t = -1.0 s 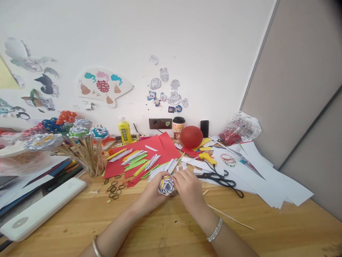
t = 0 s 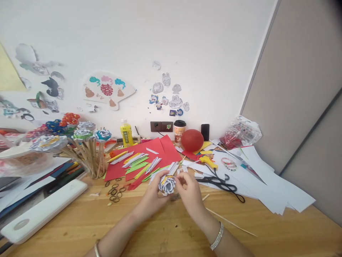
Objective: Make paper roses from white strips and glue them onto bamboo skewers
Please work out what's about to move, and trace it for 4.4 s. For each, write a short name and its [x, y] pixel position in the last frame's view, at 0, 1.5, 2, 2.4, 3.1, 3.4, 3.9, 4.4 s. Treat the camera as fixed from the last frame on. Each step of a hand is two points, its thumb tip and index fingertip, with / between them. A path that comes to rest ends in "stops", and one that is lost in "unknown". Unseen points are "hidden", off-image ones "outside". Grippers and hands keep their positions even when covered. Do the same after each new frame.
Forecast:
white and yellow paper rose on a skewer: [167, 185] [170, 193] [169, 190] stops
left hand: [170, 192]/[169, 174] [172, 201]/[175, 184] [172, 197]/[173, 181] stops

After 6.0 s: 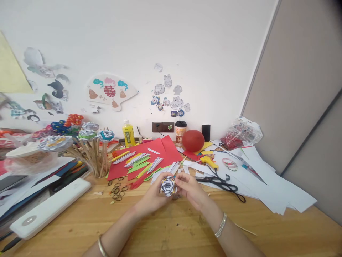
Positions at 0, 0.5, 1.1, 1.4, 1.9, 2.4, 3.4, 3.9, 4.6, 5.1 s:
left hand: [173, 195]/[174, 177] [175, 202]/[173, 178] [174, 197]/[174, 177] [173, 196]/[173, 177] [168, 189]/[172, 175] [170, 190]/[173, 176] [171, 192]/[174, 177] [168, 192]/[174, 177] stops

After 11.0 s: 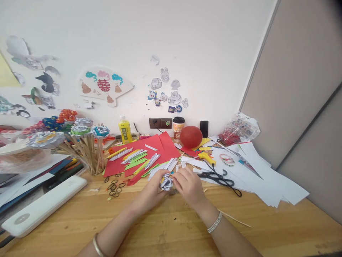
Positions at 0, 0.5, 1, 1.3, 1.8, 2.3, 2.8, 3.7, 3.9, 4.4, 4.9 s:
left hand: [169, 186]/[172, 174] [169, 188]/[171, 174] [171, 188]/[171, 173] [172, 188]/[171, 173] [170, 189]/[173, 175] [173, 187]/[167, 171] [171, 184]/[163, 170] [172, 191]/[165, 170] [173, 191]/[166, 169] [172, 189]/[166, 172] [172, 191]/[172, 178]
right hand: [174, 176]/[172, 179] [175, 177]/[171, 176] [176, 177]/[171, 174] [176, 178]/[171, 175] [173, 177]/[172, 179] [183, 169]/[178, 171] [169, 179]/[170, 180] [170, 180]/[171, 178] [166, 186]/[171, 178] [166, 187]/[171, 180] [171, 182]/[167, 183]

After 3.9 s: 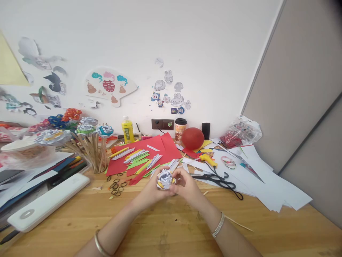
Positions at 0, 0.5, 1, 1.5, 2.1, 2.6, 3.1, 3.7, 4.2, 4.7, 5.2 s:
left hand: [175, 191]/[168, 170] [174, 190]/[169, 172] [174, 191]/[174, 179] [169, 186]/[169, 175] [169, 188]/[171, 178] [168, 189]/[173, 181] [167, 190]/[172, 178] [168, 186]/[172, 177] [165, 187]/[171, 176] [167, 187]/[171, 175] [170, 186]/[170, 176]
right hand: [169, 186]/[173, 178] [168, 188]/[173, 180] [173, 183]/[170, 184] [174, 179]/[170, 181] [172, 184]/[170, 187] [171, 185]/[171, 189] [170, 184]/[170, 188] [173, 178]/[172, 181] [173, 179]/[172, 184] [174, 178]/[172, 183] [176, 176]/[173, 180]

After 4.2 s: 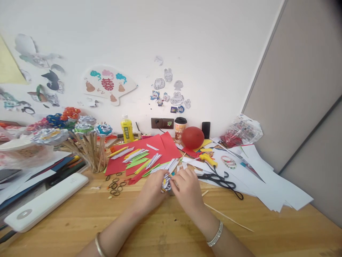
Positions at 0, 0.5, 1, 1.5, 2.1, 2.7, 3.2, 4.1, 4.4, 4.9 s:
left hand: [164, 187]/[170, 175] [167, 186]/[170, 175] [169, 186]/[169, 175] [170, 185]/[169, 172] [172, 188]/[173, 178] [168, 186]/[173, 178] stops

